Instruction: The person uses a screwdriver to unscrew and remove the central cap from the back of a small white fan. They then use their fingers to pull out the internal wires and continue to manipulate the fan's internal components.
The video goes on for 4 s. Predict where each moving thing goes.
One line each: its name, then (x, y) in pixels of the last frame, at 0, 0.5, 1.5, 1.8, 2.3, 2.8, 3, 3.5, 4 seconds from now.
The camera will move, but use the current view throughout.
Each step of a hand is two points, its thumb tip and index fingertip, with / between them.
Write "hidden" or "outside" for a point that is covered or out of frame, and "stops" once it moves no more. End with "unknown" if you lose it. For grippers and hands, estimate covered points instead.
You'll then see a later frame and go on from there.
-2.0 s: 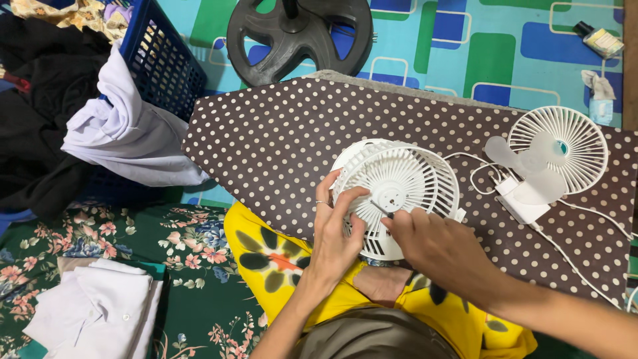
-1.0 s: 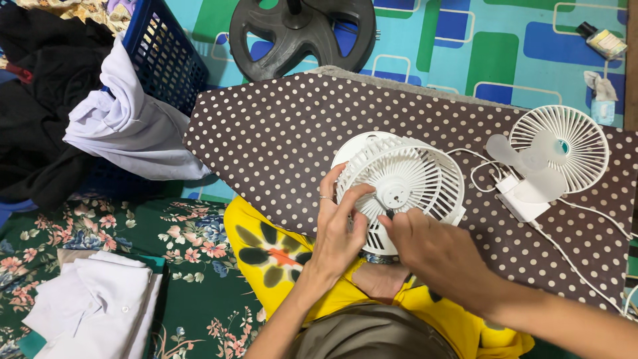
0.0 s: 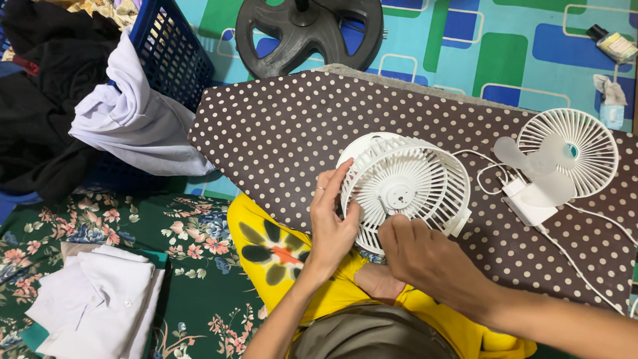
left hand: (351, 202)/(349, 160) (350, 203)/(344, 161) (352, 205)/(347, 162) (352, 202)/(345, 160) (351, 205)/(348, 162) (352, 205)/(347, 162) (365, 202)/(346, 164) (371, 200)/(347, 166) (366, 197)/(344, 161)
right hand: (406, 239)/(401, 226) (396, 233)/(411, 228) (390, 228)/(404, 219) (420, 243)/(401, 210) (406, 235)/(401, 220) (395, 231)/(408, 211) (416, 244)/(400, 214) (384, 232)/(405, 233) (414, 249)/(407, 221)

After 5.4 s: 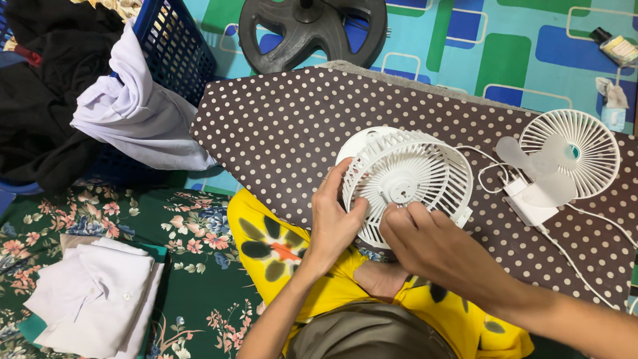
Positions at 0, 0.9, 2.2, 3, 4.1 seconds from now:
small black screwdriver: (386, 201) (396, 214) (398, 213) (394, 210) (395, 206)
left hand: (359, 197)/(349, 158) (370, 195)/(351, 162) (372, 194)/(345, 162) (363, 200)/(350, 165) (363, 202)/(349, 165)
right hand: (411, 232)/(399, 212) (401, 237)/(409, 217) (407, 236)/(411, 215) (392, 221)/(412, 233) (393, 220)/(412, 229)

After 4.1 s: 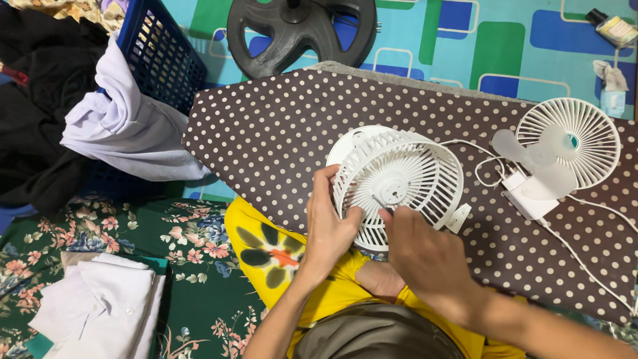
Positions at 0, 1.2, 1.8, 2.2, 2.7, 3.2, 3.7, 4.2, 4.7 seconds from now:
white fan body with rear grille: (396, 188) (394, 186) (394, 188) (394, 186) (391, 184) (378, 183) (376, 182) (383, 186) (383, 186)
small black screwdriver: (385, 207) (383, 206) (379, 206) (383, 210) (456, 232) (503, 226) (504, 219) stops
small white plastic cover: (458, 218) (458, 218) (458, 218) (458, 218) (458, 218) (458, 218) (464, 220) (492, 236) (398, 237)
left hand: (354, 204)/(338, 169) (357, 200)/(339, 166) (355, 201)/(339, 167) (355, 201)/(338, 167) (364, 199)/(335, 165) (357, 190)/(328, 159) (351, 182)/(328, 155) (335, 199)/(324, 190) (393, 240)/(394, 224)
right hand: (384, 221)/(403, 229) (387, 219)/(406, 234) (400, 230)/(386, 212) (381, 220)/(401, 233) (443, 228)/(448, 223) (495, 224)/(504, 218) (445, 230)/(453, 216) (495, 244)/(500, 230) (405, 243)/(400, 230)

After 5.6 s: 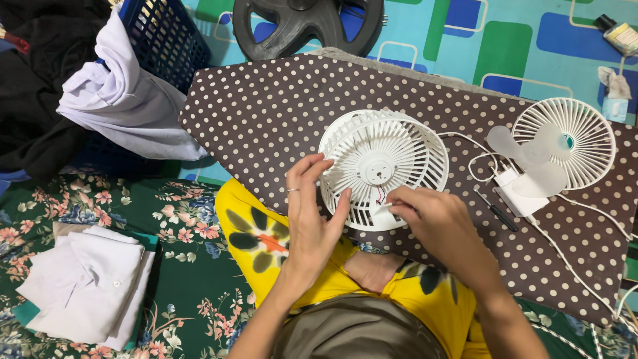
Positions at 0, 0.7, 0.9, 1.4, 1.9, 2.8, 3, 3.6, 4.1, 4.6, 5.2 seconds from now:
small white plastic cover: (384, 210) (377, 202) (374, 199) (375, 200) (376, 198) hidden hidden (376, 199) (373, 199) (427, 200) (432, 210)
left hand: (346, 191)/(328, 161) (346, 192)/(329, 161) (348, 194)/(330, 163) (349, 194)/(332, 163) (350, 194)/(332, 161) (367, 215)/(375, 193) (370, 206)/(379, 187) (348, 204)/(358, 184) (359, 210)/(361, 193) (354, 215)/(363, 198) (363, 217)/(373, 187)
right hand: (390, 207)/(392, 198) (383, 198)/(389, 191) (371, 207)/(387, 193) (384, 194)/(389, 191) (367, 206)/(388, 194) (433, 192)/(457, 173) (417, 197)/(460, 166) (415, 199)/(454, 171) (369, 207)/(378, 184) (420, 198)/(430, 193) (432, 203)/(440, 196)

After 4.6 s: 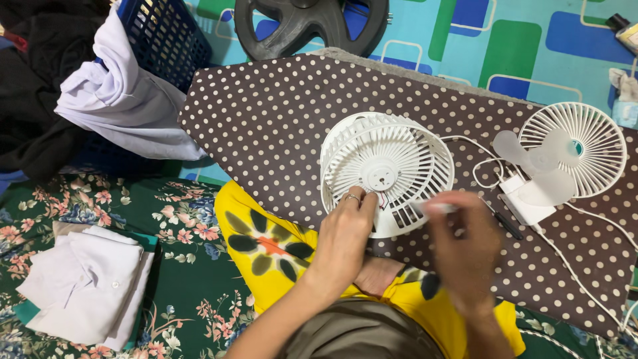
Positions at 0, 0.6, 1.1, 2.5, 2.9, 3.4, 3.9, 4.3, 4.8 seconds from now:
small white plastic cover: (437, 207) (441, 217) (421, 198) (391, 209) (391, 209) (390, 209) (388, 208) stops
left hand: (360, 221)/(370, 204) (369, 223)/(379, 192) (365, 225)/(376, 193) (366, 226)/(378, 199) (365, 224)/(376, 199) (365, 225)/(376, 197) (366, 223)/(375, 197) (364, 224)/(376, 195) (370, 216)/(376, 203)
right hand: (429, 205)/(439, 200) (441, 210)/(450, 203) (430, 196)/(431, 185) (406, 203)/(398, 194) (411, 209)/(399, 198) (403, 203)/(399, 194) (401, 205)/(397, 195) (394, 204)/(390, 191) (388, 208)/(394, 192)

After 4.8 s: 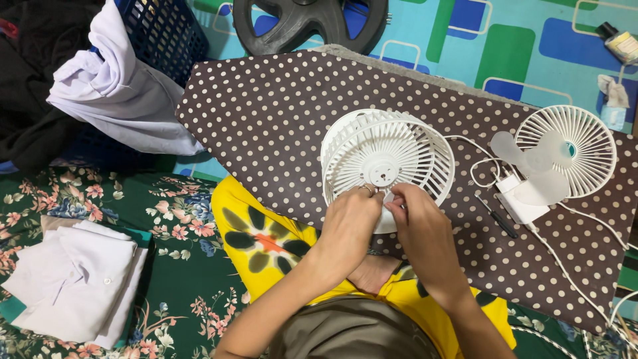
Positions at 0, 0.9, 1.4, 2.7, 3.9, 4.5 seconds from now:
small white plastic cover: (387, 203) (382, 203) (383, 202) (381, 202) (419, 196) (408, 194)
left hand: (372, 212)/(379, 200) (368, 209)/(368, 197) (367, 211)/(369, 199) (373, 198)/(369, 195) (360, 189)/(324, 154) (374, 212)/(377, 195)
right hand: (390, 204)/(397, 188) (388, 199)/(390, 187) (389, 198)/(390, 190) (386, 188)/(392, 188) (409, 196)/(419, 184) (408, 197)/(413, 181)

